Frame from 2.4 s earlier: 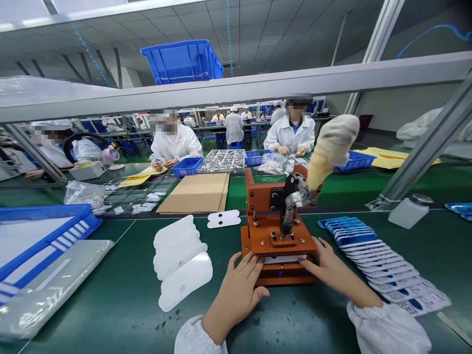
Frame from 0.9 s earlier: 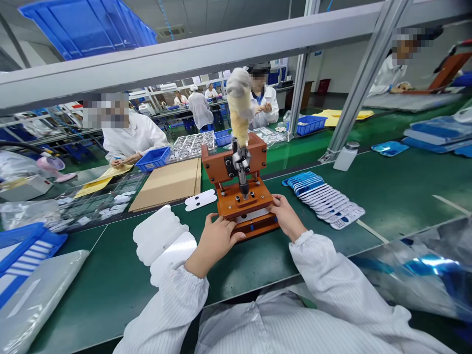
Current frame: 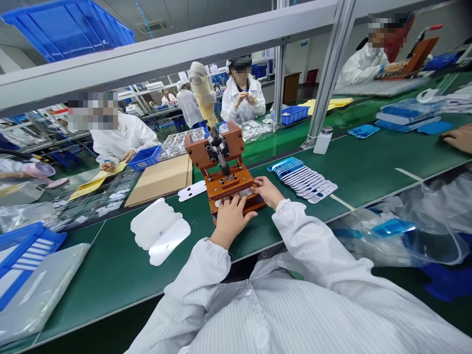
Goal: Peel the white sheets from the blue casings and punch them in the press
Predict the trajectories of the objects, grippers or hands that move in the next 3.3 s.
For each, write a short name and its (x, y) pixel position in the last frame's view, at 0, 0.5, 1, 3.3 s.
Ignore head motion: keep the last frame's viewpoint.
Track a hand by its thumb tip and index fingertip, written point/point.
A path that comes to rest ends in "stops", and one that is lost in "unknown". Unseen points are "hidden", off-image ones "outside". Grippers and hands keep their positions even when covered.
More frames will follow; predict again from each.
cloth-wrapped press lever: (203, 92) (203, 92) (198, 93) (202, 110)
white oblong casing with cover sheet: (236, 198) (237, 196) (233, 198) (173, 208)
left hand: (256, 212)/(246, 195) (254, 211)/(245, 196) (240, 227)/(236, 212) (161, 207)/(167, 206)
right hand: (250, 182)/(250, 178) (255, 129)/(258, 131) (188, 4)/(174, 71) (178, 116)/(193, 117)

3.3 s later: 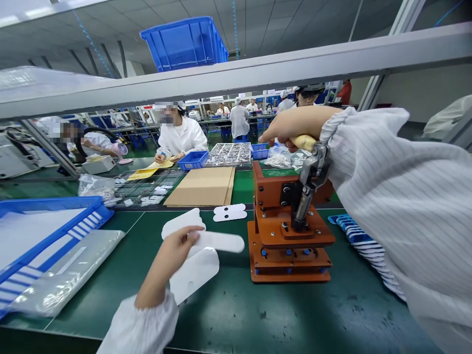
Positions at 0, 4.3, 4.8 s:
white oblong casing with cover sheet: (215, 241) (230, 212) (230, 212)

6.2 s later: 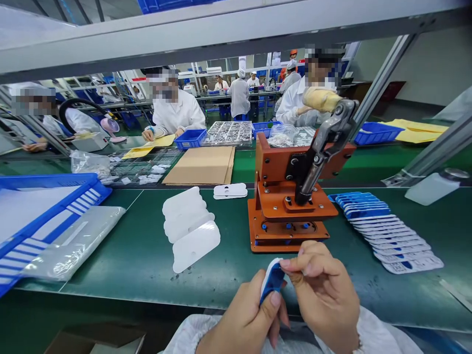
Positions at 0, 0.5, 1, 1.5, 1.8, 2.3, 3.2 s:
white oblong casing with black display: (270, 278) (269, 272) (266, 267) (268, 268) (267, 265) (266, 283) (260, 288)
blue protective film: (274, 281) (272, 275) (269, 269) (271, 269) (269, 266) (269, 284) (262, 290)
left hand: (280, 287)/(283, 304) (274, 279)/(277, 293) (268, 273)/(268, 294) (276, 270)/(281, 276) (275, 267)/(280, 277) (274, 290)/(273, 306) (269, 269)/(277, 286)
right hand: (296, 267)/(306, 277) (292, 261)/(299, 277) (287, 251)/(299, 263) (290, 253)/(298, 281) (289, 251)/(292, 267) (273, 263)/(270, 271) (272, 256)/(267, 244)

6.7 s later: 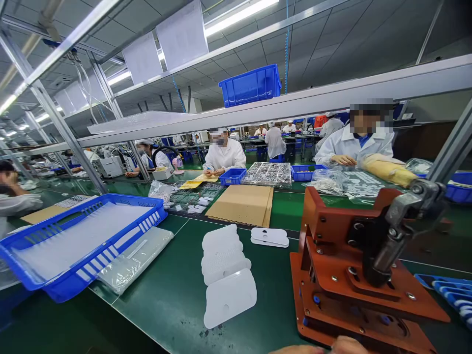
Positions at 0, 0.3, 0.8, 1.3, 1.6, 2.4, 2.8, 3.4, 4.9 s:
white oblong casing with black display: hidden hidden (304, 333) (301, 353) outside outside outside outside outside
blue protective film: hidden hidden (306, 342) outside outside outside hidden outside outside

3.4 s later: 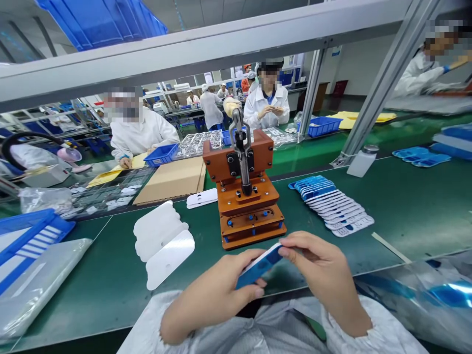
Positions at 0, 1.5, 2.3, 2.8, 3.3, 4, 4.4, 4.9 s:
cloth-wrapped press lever: (232, 106) (232, 106) (232, 106) (232, 106) (232, 106) (232, 92) (278, 79) (278, 79)
white oblong casing with black display: (259, 266) (260, 249) (245, 247) (230, 249) (217, 252) (230, 252) (231, 248) (260, 231)
blue protective film: (260, 269) (261, 249) (248, 270) (394, 302) hidden hidden hidden hidden
left hand: (265, 285)/(273, 268) (263, 255)/(265, 259) (236, 245)/(251, 242) unknown
right hand: (281, 249)/(281, 247) (290, 246)/(290, 254) (270, 296)/(265, 306) (444, 291)/(447, 295) unknown

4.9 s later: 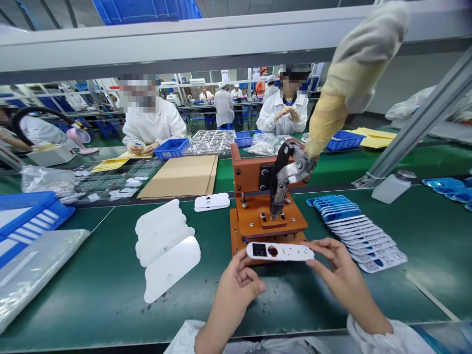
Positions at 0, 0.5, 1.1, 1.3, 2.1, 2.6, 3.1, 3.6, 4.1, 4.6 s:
white oblong casing with black display: (280, 253) (269, 239) stops
white oblong sheet: (174, 273) (174, 273) (174, 273) (174, 273) (174, 273) (174, 273) (174, 273) (174, 273) (180, 259) (179, 260)
left hand: (266, 280)/(253, 250) (239, 259)/(240, 243) (246, 253)/(245, 236) (246, 251)/(244, 235) (248, 249)/(245, 234) (245, 247)/(244, 233) (209, 242)/(210, 229) (190, 225)/(190, 222) (175, 275)/(177, 268) (173, 272)/(174, 262)
right hand: (308, 257)/(317, 245) (291, 233)/(296, 221) (294, 233)/(299, 222) (296, 233)/(299, 224) (302, 233)/(298, 222) (304, 231)/(300, 221) (318, 248)/(319, 237) (362, 303)/(351, 286) (341, 294)/(333, 278) (345, 300)/(335, 283)

